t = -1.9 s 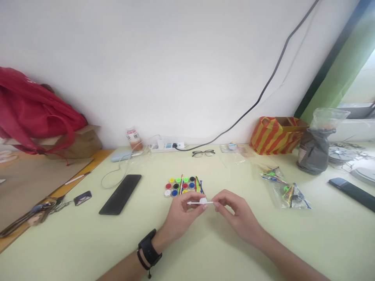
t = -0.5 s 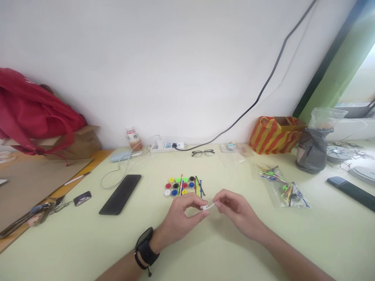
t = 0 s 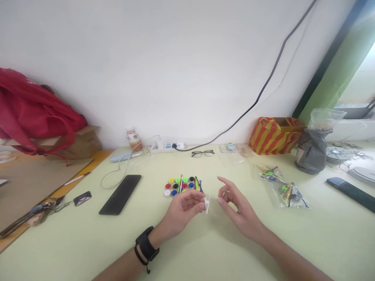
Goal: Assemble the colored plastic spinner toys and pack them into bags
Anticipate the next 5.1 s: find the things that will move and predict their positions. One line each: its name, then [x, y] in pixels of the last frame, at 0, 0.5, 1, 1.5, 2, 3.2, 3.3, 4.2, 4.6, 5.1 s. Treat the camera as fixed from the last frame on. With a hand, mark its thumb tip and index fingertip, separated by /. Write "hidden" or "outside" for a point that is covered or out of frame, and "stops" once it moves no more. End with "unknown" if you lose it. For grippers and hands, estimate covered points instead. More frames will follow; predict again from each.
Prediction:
white plastic spinner: [207, 203] [209, 203] [209, 208] [235, 182] stops
yellow spinner base disc: [185, 191] [185, 191] [185, 191] [184, 192] [191, 197] hidden hidden [198, 195] [201, 195] [206, 202]
yellow spinner arrow: [197, 185] [197, 185] [197, 185] [197, 185] [197, 185] [202, 205] [202, 205] [205, 209] [208, 201] [202, 205]
left hand: [206, 205]/[206, 198] [208, 209]/[207, 202] [210, 215]/[209, 205] [185, 195]/[188, 194] [194, 201]/[197, 197] [196, 208]/[202, 209] [196, 207]/[203, 207] [202, 202]/[200, 193] [197, 201]/[203, 192] [208, 209]/[211, 200]
right hand: [220, 200]/[217, 179] [214, 204]/[215, 206] [213, 208]/[211, 211] [238, 183]/[236, 181] [208, 224]/[199, 204] [208, 217]/[201, 198] [209, 216]/[201, 198] [215, 209]/[214, 215] [216, 205]/[217, 211] [217, 205]/[210, 203]

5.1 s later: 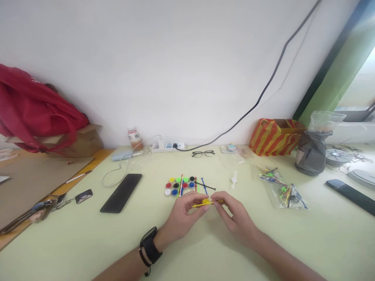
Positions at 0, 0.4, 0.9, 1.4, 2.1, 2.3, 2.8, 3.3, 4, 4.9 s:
yellow spinner base disc: [206, 201] [206, 204] [208, 204] [204, 194] [206, 198] [205, 197] [203, 195] [206, 197] [205, 202] [206, 202]
left hand: [209, 209]/[211, 200] [207, 208]/[209, 203] [208, 207]/[209, 206] [202, 198]/[201, 191] [205, 201]/[203, 196] [204, 200]/[202, 194] [203, 197]/[201, 191] [204, 201]/[202, 195] [204, 200]/[203, 197] [206, 202]/[205, 202]
right hand: [217, 205]/[211, 203] [216, 206]/[212, 202] [215, 202]/[212, 200] [215, 205]/[210, 187] [210, 204]/[209, 204] [211, 204]/[209, 202] [217, 198]/[231, 222] [211, 204]/[209, 198] [216, 202]/[225, 216] [218, 207]/[214, 186]

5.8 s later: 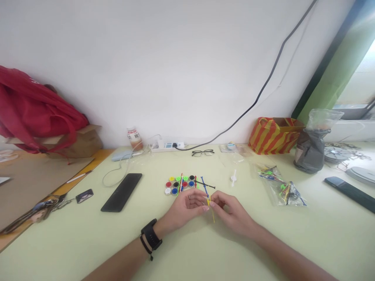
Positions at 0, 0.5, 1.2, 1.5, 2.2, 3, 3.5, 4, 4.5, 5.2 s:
yellow spinner base disc: [209, 201] [228, 175] [227, 182] stops
yellow spinner arrow: [211, 208] [226, 175] [224, 181] stops
blue spinner base disc: [191, 183] [191, 183] [193, 193] hidden hidden hidden hidden hidden [195, 192] [203, 198]
blue spinner arrow: [204, 186] [204, 186] [204, 186] [204, 189] [211, 212] [211, 198] [213, 184] [204, 200] [210, 219] [207, 203]
left hand: [209, 211]/[208, 198] [189, 191]/[193, 183] [193, 195]/[197, 194] [196, 198]/[205, 191] [195, 199]/[206, 192] [195, 200]/[206, 193] [195, 199]/[206, 193] [195, 199]/[206, 192] [197, 195]/[199, 193] [209, 209]/[208, 196]
right hand: [211, 203]/[213, 209] [231, 179]/[229, 176] [212, 208]/[205, 197] [213, 213]/[206, 205] [215, 209]/[209, 215] [214, 206]/[206, 198] [216, 203]/[212, 193] [214, 214]/[205, 205] [214, 213]/[208, 216] [214, 204]/[211, 208]

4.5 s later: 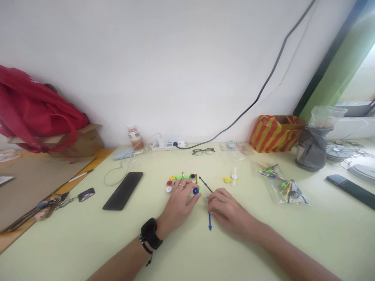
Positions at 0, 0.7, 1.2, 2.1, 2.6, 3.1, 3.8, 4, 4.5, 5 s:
blue spinner base disc: [196, 190] [204, 196] [206, 200] [208, 202] [207, 199] stops
blue spinner arrow: [210, 217] [207, 201] [203, 202] [209, 206] [210, 206] [210, 201] [209, 201] [209, 203] [209, 201] [209, 204]
left hand: [198, 193]/[200, 191] [209, 207]/[208, 194] [209, 205]/[211, 199] [208, 205]/[209, 204] [207, 202]/[205, 197] [209, 203]/[207, 199] [207, 201]/[205, 197] stops
right hand: [214, 211]/[209, 214] [214, 202]/[211, 205] [216, 203]/[210, 203] [219, 198]/[215, 186] [218, 200]/[231, 222] [214, 204]/[214, 208] [222, 204]/[219, 186] [224, 196]/[230, 213] [216, 206]/[210, 194] [215, 203]/[221, 214]

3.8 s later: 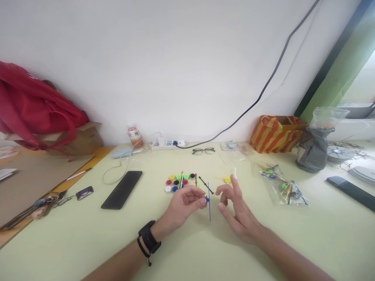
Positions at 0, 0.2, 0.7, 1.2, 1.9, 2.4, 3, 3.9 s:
blue spinner base disc: [207, 200] [207, 199] [208, 199] [206, 200] [225, 198] [229, 191] [233, 184] [233, 184]
blue spinner arrow: [209, 201] [209, 203] [209, 201] [209, 204] [224, 192] [230, 177] [235, 184] [235, 184]
red spinner base disc: [186, 182] [186, 182] [186, 182] [186, 182] hidden hidden [193, 188] [203, 198]
red spinner arrow: [196, 180] [196, 180] [196, 180] [196, 180] [196, 180] [196, 180] [196, 180] [211, 216]
left hand: [207, 201]/[205, 197] [207, 200]/[205, 196] [207, 201]/[206, 197] [207, 200]/[206, 197] [193, 192]/[198, 183] [190, 193]/[194, 188] [197, 198]/[201, 197] [204, 210]/[210, 207]
right hand: [223, 205]/[219, 187] [225, 196]/[230, 214] [216, 207]/[210, 195] [215, 203]/[221, 214] [229, 199]/[235, 206] [226, 192]/[225, 191] [208, 225]/[201, 200] [212, 209]/[208, 212]

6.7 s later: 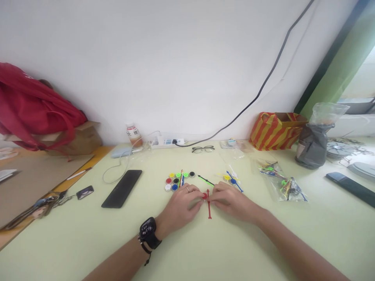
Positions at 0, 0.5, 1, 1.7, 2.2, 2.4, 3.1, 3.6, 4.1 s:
red spinner arrow: [209, 204] [208, 199] [203, 193] [206, 194] [206, 195] [203, 196] [202, 194] [199, 192] [213, 175]
left hand: [202, 202]/[207, 200] [208, 209]/[209, 203] [196, 194]/[200, 195] [198, 200]/[207, 198] [205, 207]/[206, 203] [195, 191]/[198, 187] [195, 189]/[198, 188] [192, 187]/[193, 176] [194, 190]/[194, 181]
right hand: [214, 201]/[209, 206] [214, 202]/[214, 207] [211, 193]/[210, 194] [209, 193]/[211, 198] [210, 195]/[211, 199] [211, 193]/[210, 186] [208, 206]/[199, 200] [210, 207]/[197, 202] [218, 189]/[214, 182]

